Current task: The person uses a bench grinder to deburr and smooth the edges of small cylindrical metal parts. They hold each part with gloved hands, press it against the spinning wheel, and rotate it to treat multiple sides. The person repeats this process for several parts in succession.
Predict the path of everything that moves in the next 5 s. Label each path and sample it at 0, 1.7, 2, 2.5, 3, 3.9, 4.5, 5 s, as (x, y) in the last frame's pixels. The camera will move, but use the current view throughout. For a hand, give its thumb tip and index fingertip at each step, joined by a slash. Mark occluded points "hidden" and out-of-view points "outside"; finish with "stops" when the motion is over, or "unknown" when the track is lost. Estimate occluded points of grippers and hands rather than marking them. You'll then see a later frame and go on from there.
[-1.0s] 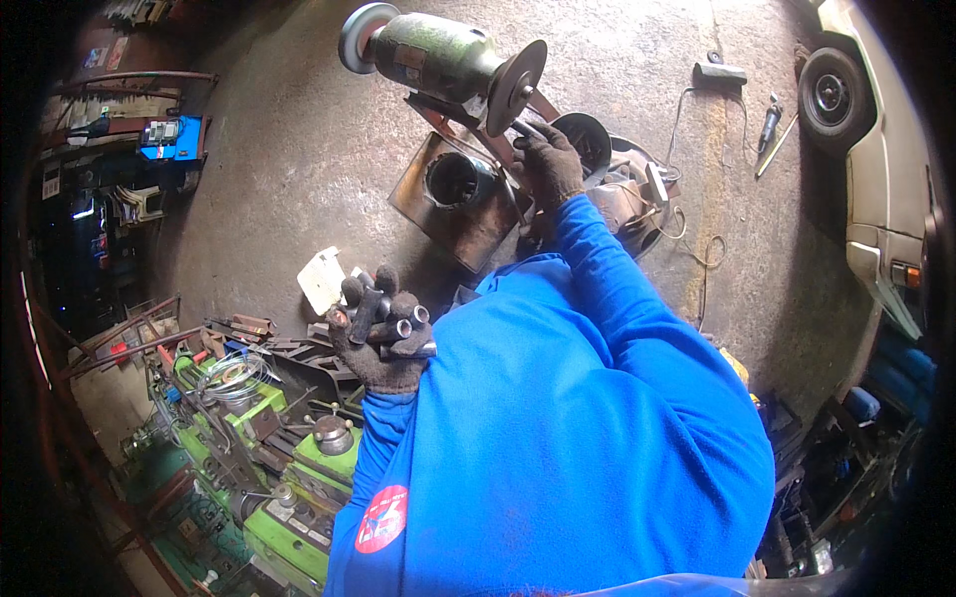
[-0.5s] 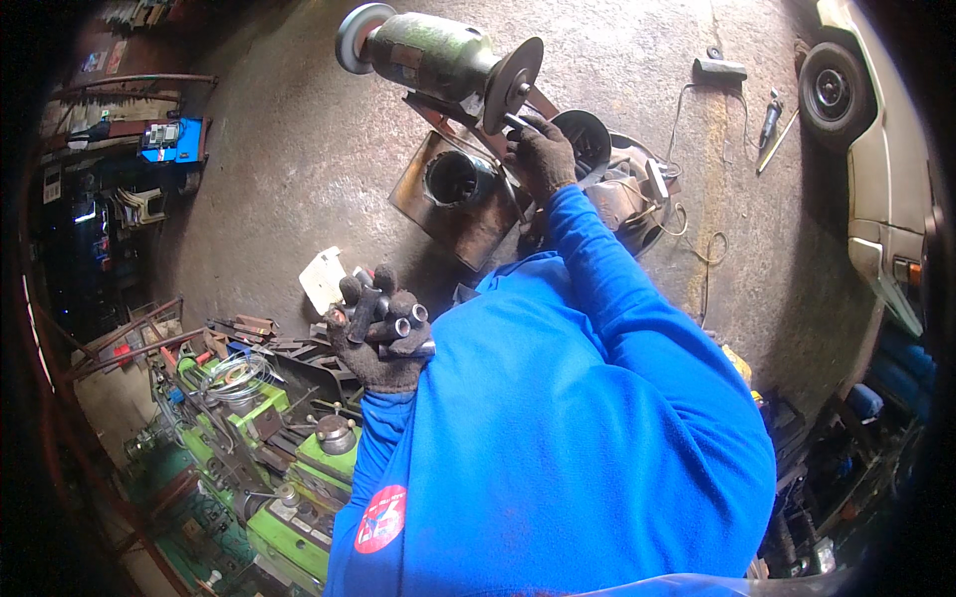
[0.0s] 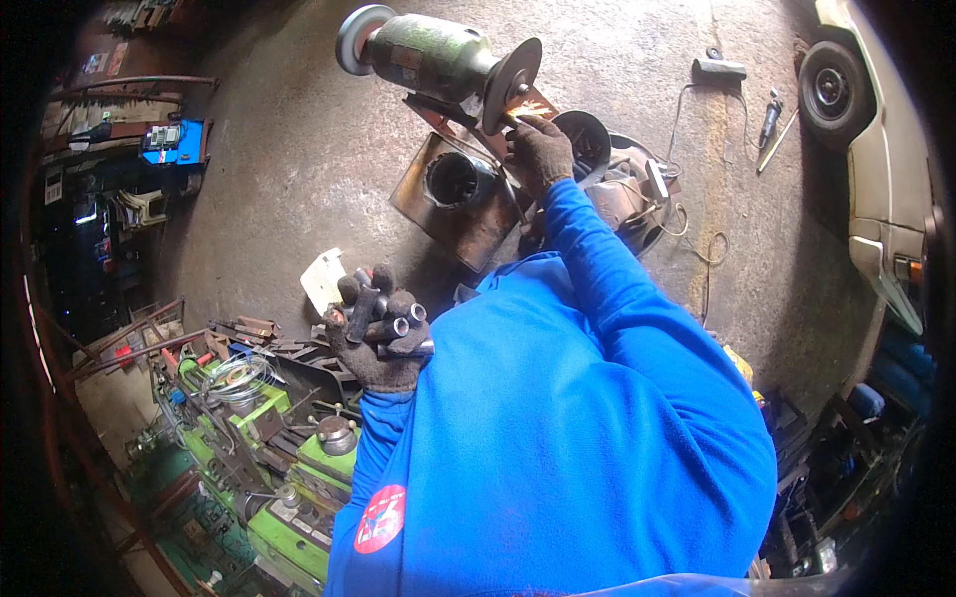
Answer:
short metal tube: (518, 124) (541, 161) (543, 150) (546, 148) (542, 152) (512, 129) stops
left hand: (329, 315)/(348, 275) (330, 314)/(357, 271) (330, 308)/(360, 262) (327, 308)/(348, 265) (328, 310)/(350, 268) (329, 308)/(373, 261) (332, 312)/(347, 274) (331, 313)/(348, 273)
right hand: (515, 128)/(515, 119) (531, 191)/(523, 172) (536, 184)/(525, 146) (537, 185)/(528, 146) (547, 164)/(532, 146) (521, 122)/(509, 124) (507, 128)/(503, 126) (507, 131)/(511, 122)

